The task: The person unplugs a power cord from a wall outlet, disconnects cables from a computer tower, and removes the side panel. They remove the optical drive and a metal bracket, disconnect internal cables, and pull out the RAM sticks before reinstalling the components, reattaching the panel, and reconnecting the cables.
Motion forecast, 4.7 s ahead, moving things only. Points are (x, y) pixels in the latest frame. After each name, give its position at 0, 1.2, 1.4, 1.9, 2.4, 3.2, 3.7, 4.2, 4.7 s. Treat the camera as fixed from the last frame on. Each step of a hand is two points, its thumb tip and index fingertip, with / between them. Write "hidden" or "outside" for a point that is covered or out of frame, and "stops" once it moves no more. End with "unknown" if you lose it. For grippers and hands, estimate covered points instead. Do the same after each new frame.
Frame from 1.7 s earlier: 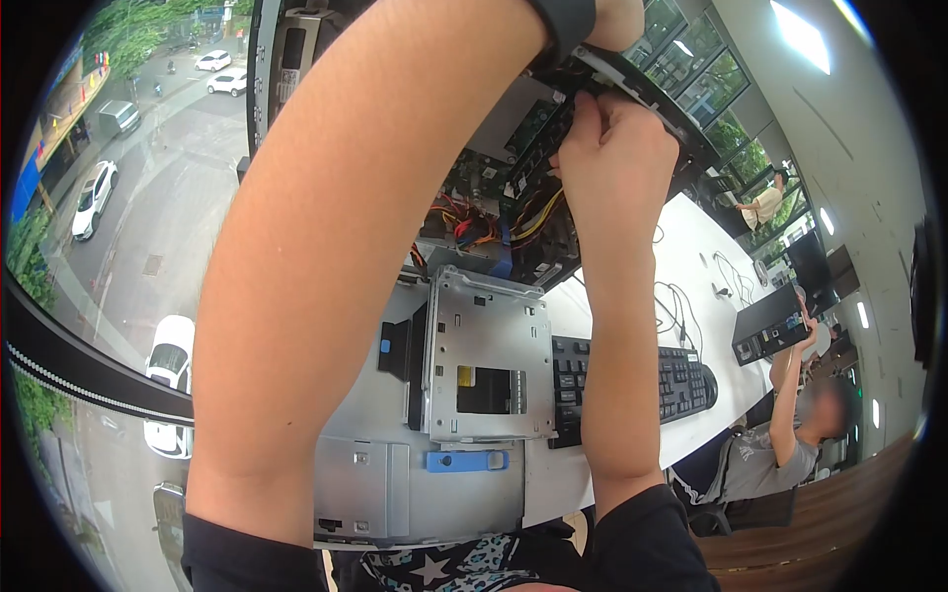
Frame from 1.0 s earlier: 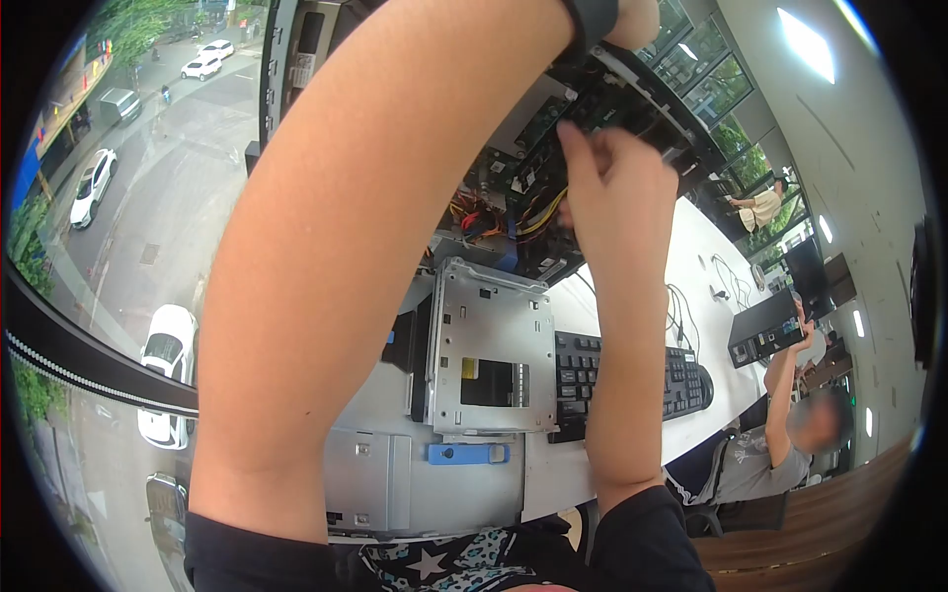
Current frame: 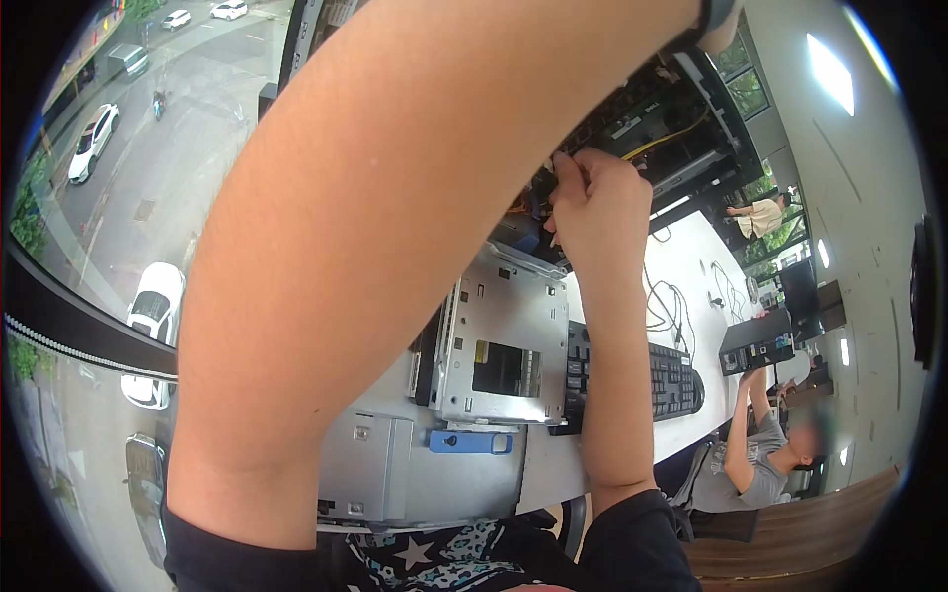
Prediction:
silver metal drive bracket: (505, 340) (505, 340) (503, 345) (514, 363) (604, 225) (618, 185) (618, 179) (630, 180) (609, 163)
right hand: (561, 163)/(567, 184) (586, 327)/(574, 338) (572, 330)/(567, 343) (578, 333)/(565, 349) (680, 236)/(651, 242) (692, 189)/(678, 205) (680, 203)/(696, 180) (696, 225)/(710, 200) (672, 180)/(692, 129)

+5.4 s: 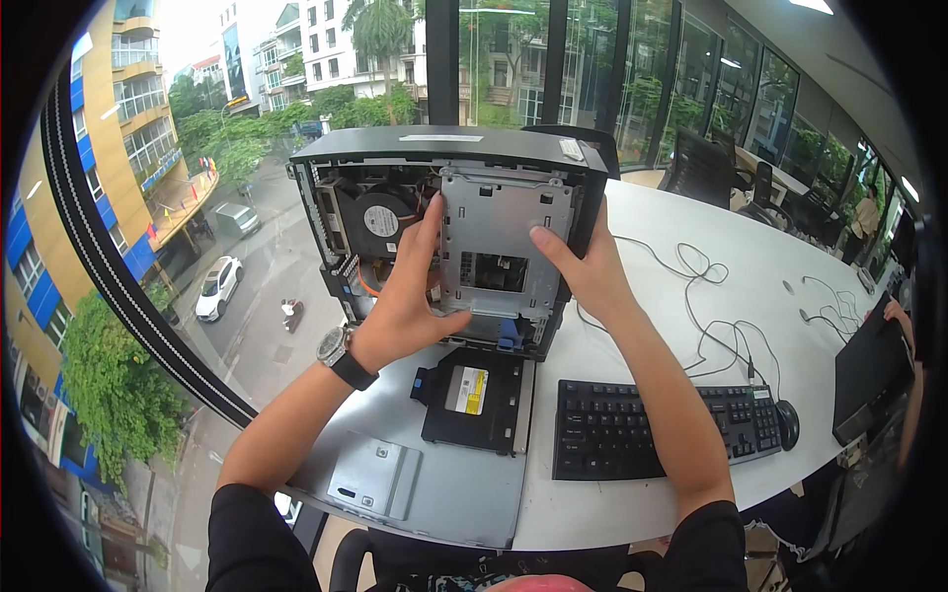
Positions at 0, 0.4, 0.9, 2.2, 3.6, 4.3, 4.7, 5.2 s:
left hand: (462, 315)/(435, 196) (461, 313)/(433, 198) (460, 314)/(432, 207) (477, 211)/(469, 188) (486, 209)/(473, 182) (487, 208)/(467, 181) (492, 217)/(470, 185) (453, 226)/(429, 120)
right hand: (532, 236)/(574, 178) (559, 250)/(620, 204) (531, 250)/(574, 198) (550, 232)/(585, 193) (534, 244)/(558, 211) (522, 262)/(559, 213) stops

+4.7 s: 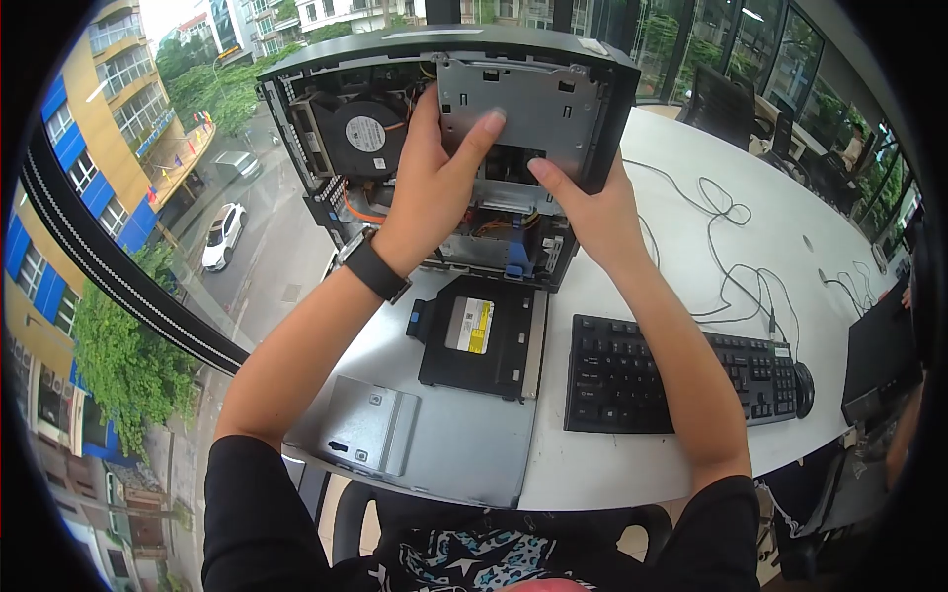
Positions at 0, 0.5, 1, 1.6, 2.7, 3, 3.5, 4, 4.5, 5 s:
black optical drive with yellow label: (477, 334) (477, 334) (477, 334) (477, 334) (493, 342) (494, 178) (491, 152) (492, 150) (477, 151) (493, 152)
left hand: (496, 120)/(469, 88) (448, 131)/(409, 1) (442, 140)/(433, 26) (482, 224)/(466, 88) (489, 403)/(547, 300) (491, 258)/(573, 170) (495, 212)/(557, 125) (497, 212)/(559, 123) (476, 213)/(537, 118) (487, 213)/(549, 108)
right hand: (533, 168)/(577, 126) (533, 171)/(577, 125) (539, 187)/(575, 127) (554, 200)/(584, 123) (601, 213)/(583, 159) (603, 208)/(583, 159) (603, 206)/(582, 160) (600, 207)/(583, 159) (594, 208)/(581, 159) (591, 210)/(581, 159)

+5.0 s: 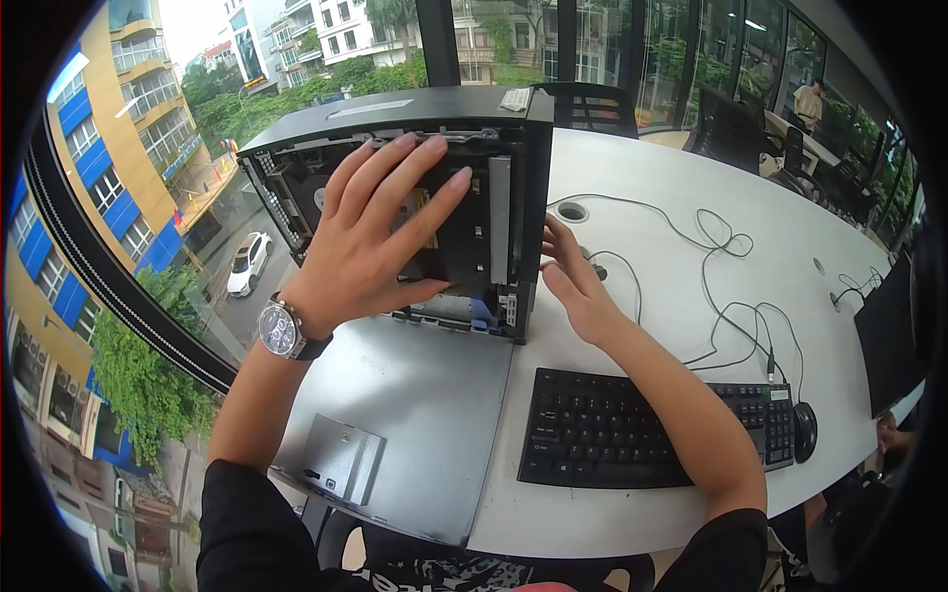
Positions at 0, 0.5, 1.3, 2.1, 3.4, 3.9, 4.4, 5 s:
black optical drive with yellow label: (431, 219) (443, 213) (482, 214) (453, 206) stops
orange SATA cable: hidden hidden hidden hidden (317, 264) (326, 251) (339, 241) (341, 238)
left hand: (431, 276)/(464, 177) (440, 275)/(473, 172) (466, 249)/(471, 154) (277, 160)/(253, 112) (257, 237)/(287, 213) (280, 225)/(330, 212) (252, 243)/(312, 216) (260, 240)/(315, 220)
right hand: (541, 266)/(541, 210) (535, 271)/(539, 211) (513, 297)/(531, 211) (508, 296)/(530, 218) (348, 275)/(342, 265) (342, 249)/(330, 242) (356, 243)/(338, 235) (355, 239)/(339, 228)

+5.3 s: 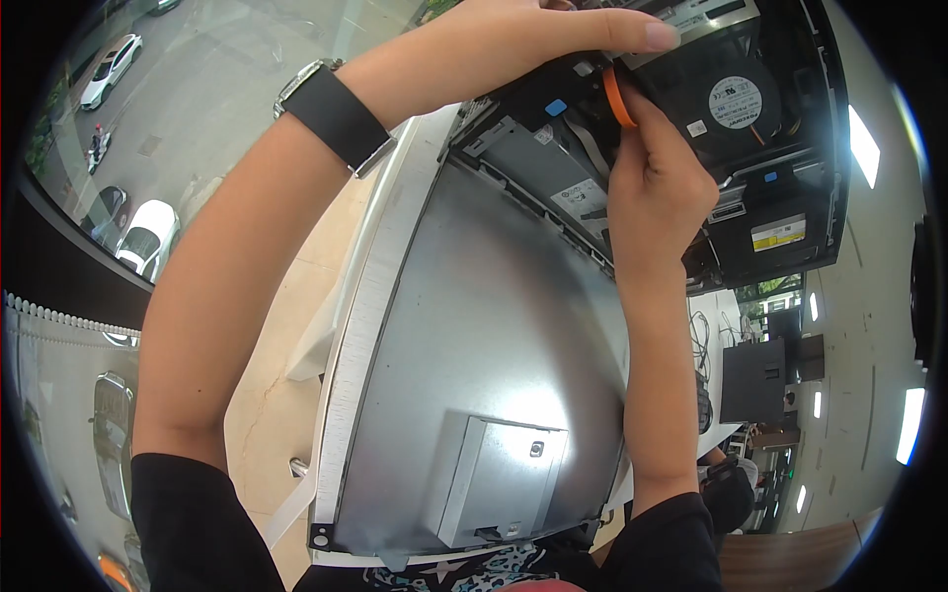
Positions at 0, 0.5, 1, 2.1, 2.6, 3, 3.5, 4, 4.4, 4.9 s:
left hand: (705, 29)/(616, 38) (710, 20)/(627, 36) (714, 17)/(631, 38) (696, 20)/(614, 32) (709, 28)/(614, 22) (723, 51)/(640, 44) (716, 47)/(632, 40) (704, 43)/(644, 50) (680, 38)/(636, 43) (697, 40)/(636, 39)

